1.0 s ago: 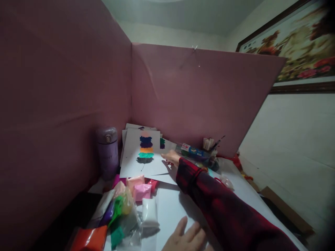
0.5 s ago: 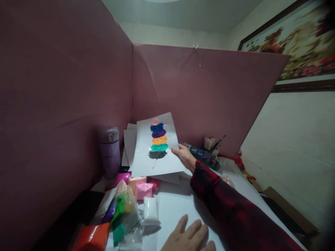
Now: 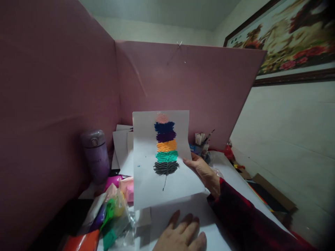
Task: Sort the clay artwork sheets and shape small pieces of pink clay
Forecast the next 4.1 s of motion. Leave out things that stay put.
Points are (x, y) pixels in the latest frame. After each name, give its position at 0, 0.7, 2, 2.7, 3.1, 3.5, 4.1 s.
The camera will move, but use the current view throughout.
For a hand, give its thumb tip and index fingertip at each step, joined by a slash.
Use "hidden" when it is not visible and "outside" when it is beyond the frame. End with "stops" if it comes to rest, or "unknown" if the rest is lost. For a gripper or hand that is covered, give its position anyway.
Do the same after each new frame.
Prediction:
paper sheet with pink-topped clay leaf artwork: (164, 158) (166, 162) (166, 164) (190, 132) (191, 124) (159, 128) (135, 154)
left hand: (201, 250)/(204, 235) outside/(205, 236) (202, 246)/(205, 234) (202, 246)/(204, 233) (202, 247)/(204, 234) (201, 246)/(206, 234) (202, 243)/(204, 233)
right hand: (183, 160)/(180, 153) (184, 162)/(181, 159) (182, 162)/(180, 162) (203, 142)/(203, 140) (203, 136)/(200, 136) (172, 136)/(171, 135) (166, 148)/(168, 151)

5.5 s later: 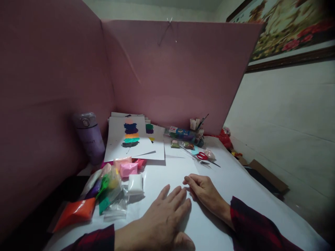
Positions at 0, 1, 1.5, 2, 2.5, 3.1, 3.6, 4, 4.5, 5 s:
bag of orange clay: (76, 213) (76, 213) (88, 209) (108, 202) (106, 207) stops
left hand: outside/(193, 203) (181, 235)/(182, 214) (83, 216)/(90, 200) (105, 207)/(122, 193) (74, 194)/(78, 187) (67, 201)/(54, 181) (77, 197)/(72, 176) unknown
right hand: (185, 176)/(184, 187) (182, 184)/(184, 192) (183, 185)/(185, 192) stops

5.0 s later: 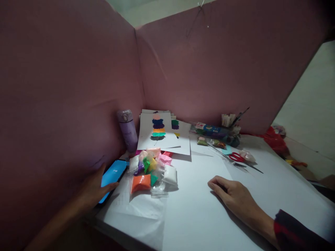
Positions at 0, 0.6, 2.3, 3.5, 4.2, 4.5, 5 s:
bag of white clay: (134, 164) (134, 164) (136, 162) (165, 160) (214, 169) (211, 172) (205, 174)
left hand: (116, 178)/(112, 161) (146, 189)/(150, 167) (132, 159)/(134, 162) (154, 156)/(153, 153) (206, 174)/(201, 169) (204, 172)/(197, 178) (207, 176)/(202, 181)
right hand: (210, 184)/(211, 190) (211, 183)/(212, 191) (210, 183)/(212, 190) (210, 183)/(213, 192) (215, 177)/(218, 178) (213, 180)/(215, 184) (210, 183)/(210, 187)

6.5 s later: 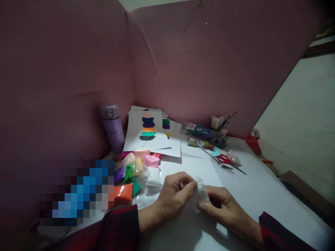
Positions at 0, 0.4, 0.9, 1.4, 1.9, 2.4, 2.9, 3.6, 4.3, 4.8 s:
bag of white clay: (200, 196) (196, 191) (197, 190) (197, 189) (197, 194) (170, 179) (136, 197) (150, 151) (143, 145) (145, 144)
left hand: (195, 184)/(195, 191) (190, 175)/(186, 181) (190, 176)/(185, 182) (190, 177)/(183, 182) (196, 181)/(191, 187) (173, 165)/(169, 173) (142, 178)/(141, 187) (146, 145)/(145, 147) (132, 147)/(134, 145) (131, 157)/(127, 155)
right hand: (199, 204)/(199, 206) (202, 197)/(200, 204) (203, 194)/(202, 202) (201, 196)/(200, 202) (200, 201)/(199, 208) (201, 194)/(197, 201) (201, 193)/(198, 205) (199, 195)/(200, 206) stops

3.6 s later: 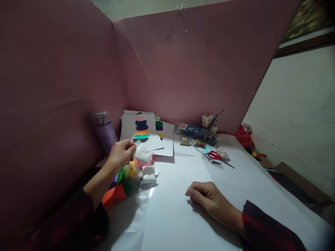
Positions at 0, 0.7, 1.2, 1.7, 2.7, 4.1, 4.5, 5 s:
bag of white clay: (142, 153) (137, 148) (140, 147) stops
bag of pale pink clay: hidden hidden hidden (118, 163) (184, 171) (186, 204) (184, 200) (181, 200)
left hand: (137, 148)/(136, 150) (126, 150)/(128, 149) (124, 161)/(121, 159) (124, 157)/(121, 157) (189, 175)/(183, 164) (173, 176)/(179, 169) (175, 169)/(175, 163) (190, 183)/(186, 184)
right hand: (188, 190)/(190, 201) (188, 191)/(190, 201) (188, 191)/(190, 202) (188, 192)/(191, 202) (198, 173)/(194, 175) (191, 185)/(195, 189) (190, 182)/(195, 188) (191, 178)/(193, 189)

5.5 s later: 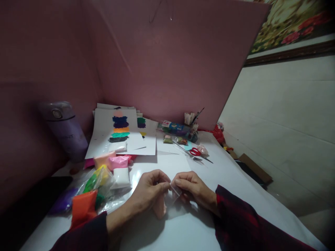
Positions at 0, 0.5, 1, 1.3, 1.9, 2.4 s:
bag of pale pink clay: (162, 206) (161, 206) (160, 206) (165, 191) (161, 177) (161, 179)
left hand: (173, 185)/(169, 185) (172, 185)/(169, 186) (173, 185)/(169, 186) (168, 180)/(166, 172) (171, 185)/(167, 200) (166, 189)/(160, 198)
right hand: (173, 181)/(174, 191) (173, 183)/(173, 193) (172, 184)/(172, 193) (175, 180)/(176, 188) (176, 189)/(175, 194) (179, 183)/(178, 187)

